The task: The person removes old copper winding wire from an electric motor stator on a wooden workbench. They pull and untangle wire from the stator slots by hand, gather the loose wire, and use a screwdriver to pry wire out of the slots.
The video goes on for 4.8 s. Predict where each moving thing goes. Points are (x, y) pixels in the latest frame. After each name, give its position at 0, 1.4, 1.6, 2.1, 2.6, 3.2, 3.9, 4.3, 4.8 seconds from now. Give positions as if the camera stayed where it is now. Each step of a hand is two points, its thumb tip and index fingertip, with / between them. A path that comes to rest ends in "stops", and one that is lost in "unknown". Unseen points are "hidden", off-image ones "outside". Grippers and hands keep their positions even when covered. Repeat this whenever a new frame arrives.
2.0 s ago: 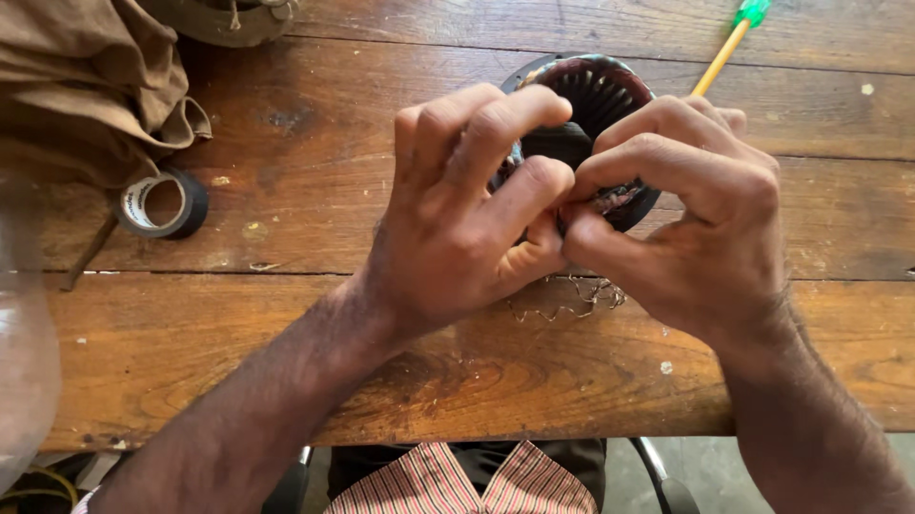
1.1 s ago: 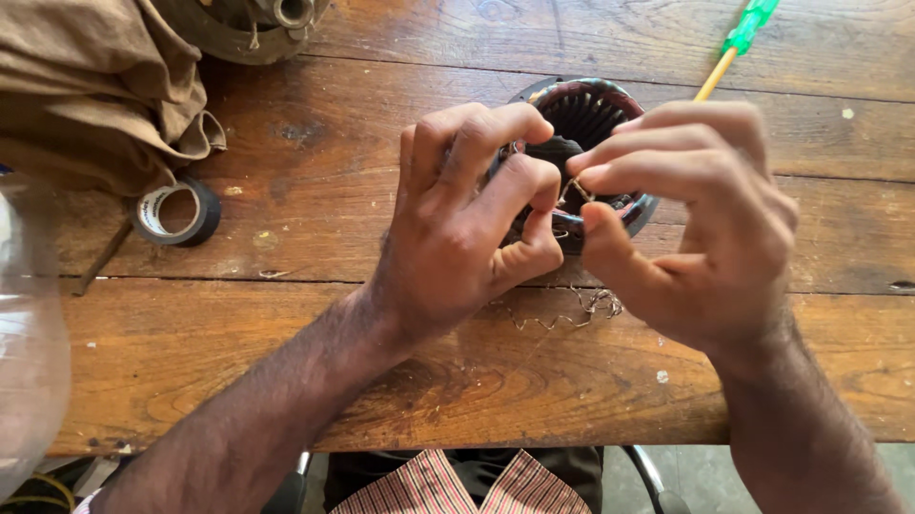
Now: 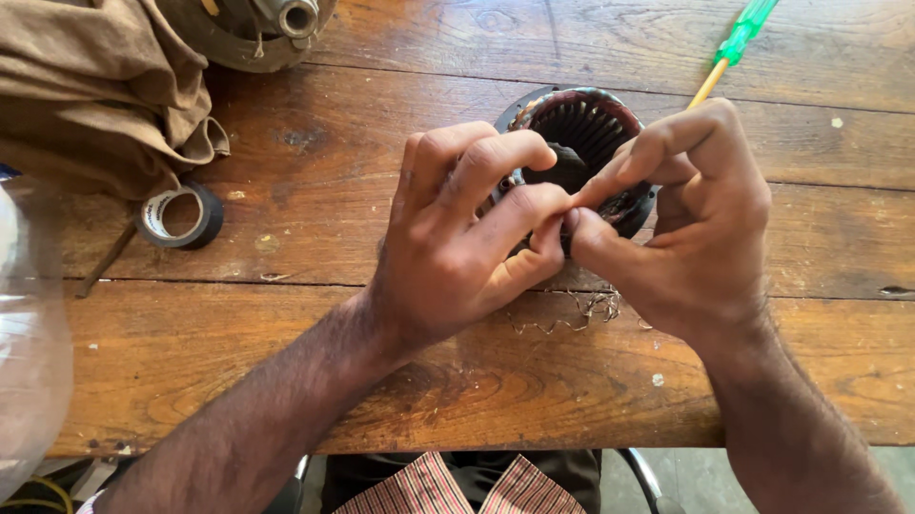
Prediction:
round black motor stator: (572, 168) (613, 191) (629, 189) (640, 185) (643, 184) (646, 175) (634, 177) stops
thin crinkled copper wire strand: (579, 300) (665, 371) (704, 373) (721, 368) (740, 366) (720, 356) (705, 349) (667, 355) (692, 380)
left hand: (558, 215)/(553, 193) (634, 278)/(619, 266) (662, 269)/(652, 252) (684, 268)/(682, 245) (730, 259)/(722, 241) (685, 162)/(687, 134) (730, 209)/(724, 179) (710, 244)/(710, 185) (713, 273)/(700, 208)
right hand: (585, 199)/(640, 153) (652, 266)/(734, 228) (692, 255)/(793, 212) (717, 242)/(819, 198) (723, 235)/(835, 191) (691, 235)/(774, 183) (728, 202)/(771, 191) (718, 246)/(719, 231) (725, 232)/(724, 216)

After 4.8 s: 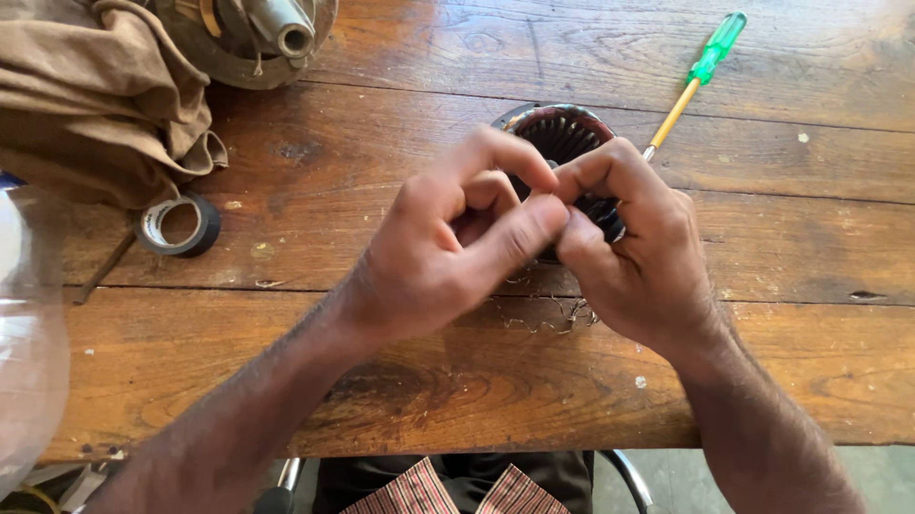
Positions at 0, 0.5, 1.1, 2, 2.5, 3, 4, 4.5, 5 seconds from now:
round black motor stator: (550, 181) (550, 181) (550, 181) (550, 181) (550, 181) (550, 181) (550, 181) (550, 181) (469, 191)
thin crinkled copper wire strand: (552, 303) (560, 309) (576, 288) (555, 229) (541, 226) (519, 223) (506, 232) (493, 280) (477, 344)
left hand: (545, 224)/(543, 186) (535, 218)/(540, 196) (542, 190)/(530, 184) (539, 267)/(535, 265) (539, 207)/(535, 197) (485, 252)/(489, 228) (493, 263)/(481, 249) (468, 352)/(451, 357) (383, 443)/(404, 442)
right hand: (579, 207)/(576, 196) (526, 262)/(530, 157) (693, 141)/(654, 181) (673, 135)/(672, 135) (648, 142)/(649, 134) (598, 169)/(605, 163) (569, 181)/(577, 178) (539, 183)/(544, 178) (470, 239)/(454, 226)

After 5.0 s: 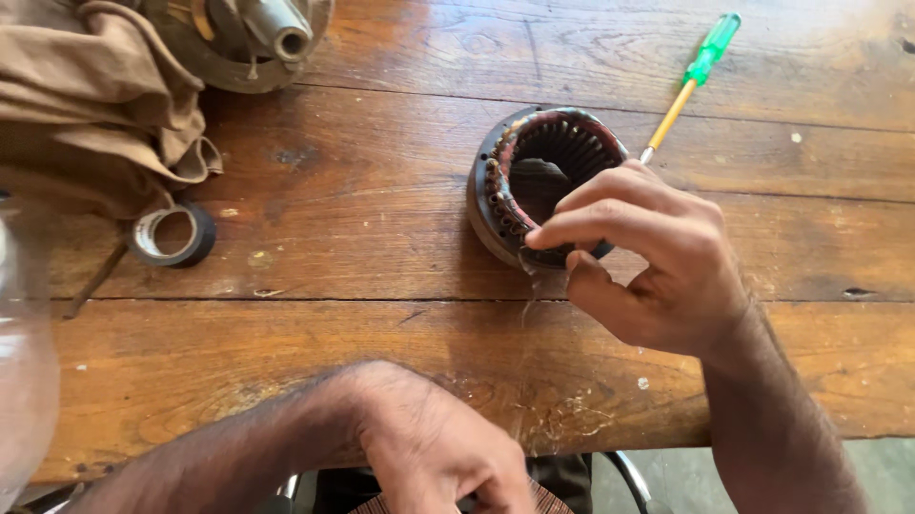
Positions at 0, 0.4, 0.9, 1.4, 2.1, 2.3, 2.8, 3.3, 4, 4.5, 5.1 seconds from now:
round black motor stator: (549, 184) (510, 201) (504, 191) (439, 164) (428, 169) (427, 168) (427, 168) (416, 176) stops
thin crinkled copper wire strand: (550, 385) (514, 356) (514, 356) (488, 303) (464, 279) (458, 287) (453, 288) (442, 323) (450, 286) (444, 283) (440, 286)
left hand: outside (468, 284)/(484, 243) (492, 264)/(488, 226) (451, 223)/(444, 194) (439, 225)/(435, 194) (444, 221)/(435, 188) (436, 217)/(431, 186) (431, 231)/(436, 215) (434, 237)/(430, 229) (429, 236)/(423, 230) (403, 226)/(410, 214)
right hand: (578, 255)/(557, 236) (466, 271)/(498, 238) (495, 267)/(511, 229) (464, 216)/(469, 197) (450, 231)/(463, 233) (449, 242)/(455, 255) (414, 249)/(431, 256) (401, 293)/(431, 285) (434, 211)/(455, 199) (430, 207)/(438, 196) (429, 216)/(432, 201)

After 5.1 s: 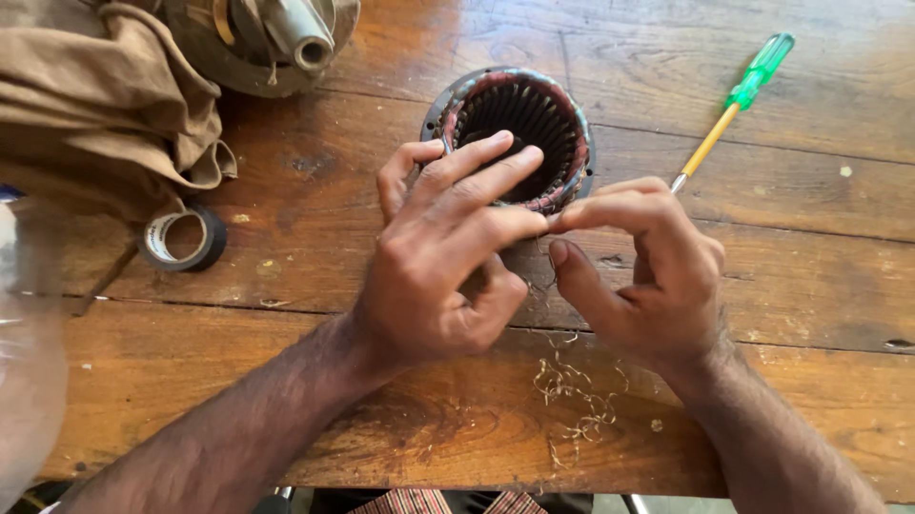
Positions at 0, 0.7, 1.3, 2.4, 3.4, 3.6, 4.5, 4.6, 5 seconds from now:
round black motor stator: (508, 151) (526, 172) (529, 161) (508, 155) (494, 149) (485, 155) (504, 161) (502, 170) (462, 200)
thin crinkled copper wire strand: (569, 371) (597, 398) (590, 387) (574, 368) (559, 353) (553, 355) (563, 371) (566, 380) (529, 400)
left hand: (507, 254)/(524, 232) (555, 243)/(551, 213) (538, 253)/(563, 207) (521, 248)/(545, 195) (513, 245)/(531, 195) (507, 251)/(526, 198) (519, 246)/(542, 187) (519, 250)/(542, 192) (482, 284)/(501, 231)
right hand: (560, 236)/(579, 208) (594, 231)/(612, 218) (565, 233)/(569, 217) (570, 222)/(606, 188) (564, 220)/(576, 198) (548, 236)/(556, 217) (545, 217)/(556, 209) (547, 224)/(553, 216) (517, 238)/(521, 238)

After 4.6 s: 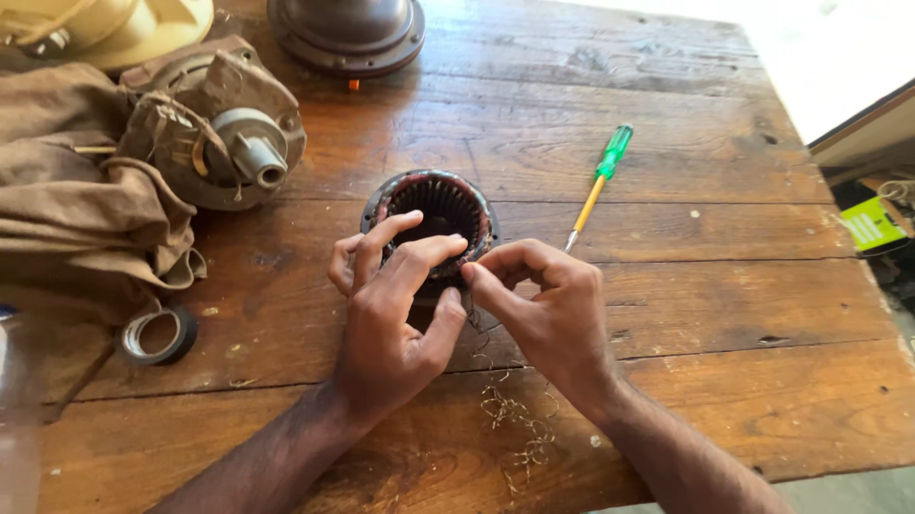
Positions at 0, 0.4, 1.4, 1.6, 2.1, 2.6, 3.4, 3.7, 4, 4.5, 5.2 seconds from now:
round black motor stator: (429, 233) (402, 259) (412, 258) (427, 252) (445, 259) (444, 250) (431, 247) (429, 246) (422, 247) (419, 259) (432, 262)
thin crinkled copper wire strand: (509, 397) (484, 426) (487, 423) (498, 411) (520, 426) (517, 411) (507, 403) (500, 408) (491, 409) (480, 418) (484, 413)
left hand: (452, 292)/(460, 245) (428, 325)/(435, 279) (442, 302)/(445, 268) (461, 291)/(462, 264) (478, 295)/(464, 278) (479, 275)/(464, 263) (475, 279)/(457, 272) (473, 280)/(452, 272) (450, 285)/(444, 277) (442, 297)/(443, 281) (444, 296)/(442, 279)
right hand: (473, 271)/(477, 265) (452, 286)/(457, 287) (493, 220)/(505, 226) (498, 230)/(509, 230) (495, 255)/(505, 254) (494, 247)/(502, 245) (483, 249)/(492, 249) (489, 245)/(491, 226) (475, 261)/(460, 246) (451, 267)/(458, 272) (477, 270)/(471, 259)

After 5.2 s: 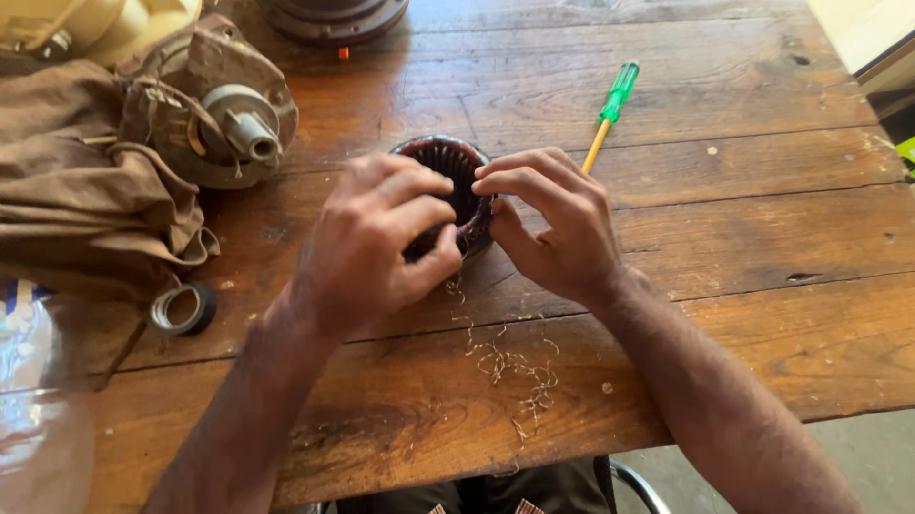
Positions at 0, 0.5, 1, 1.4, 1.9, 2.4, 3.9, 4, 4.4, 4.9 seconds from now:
left hand: (453, 233)/(449, 216) (433, 208)/(432, 193) (435, 210)/(435, 204) (436, 214)/(433, 206) (435, 209)/(432, 203) (438, 209)/(437, 204) (456, 241)/(456, 231) (460, 242)/(461, 229) (450, 224)/(450, 223) (433, 218)/(436, 220)
right hand: (489, 203)/(480, 189) (473, 240)/(472, 227) (463, 257)/(468, 235) (464, 249)/(469, 225) (479, 238)/(464, 233) (476, 258)/(469, 231) (475, 233)/(476, 209) (473, 235)/(472, 215) (477, 244)/(473, 225) (474, 255)/(472, 243)

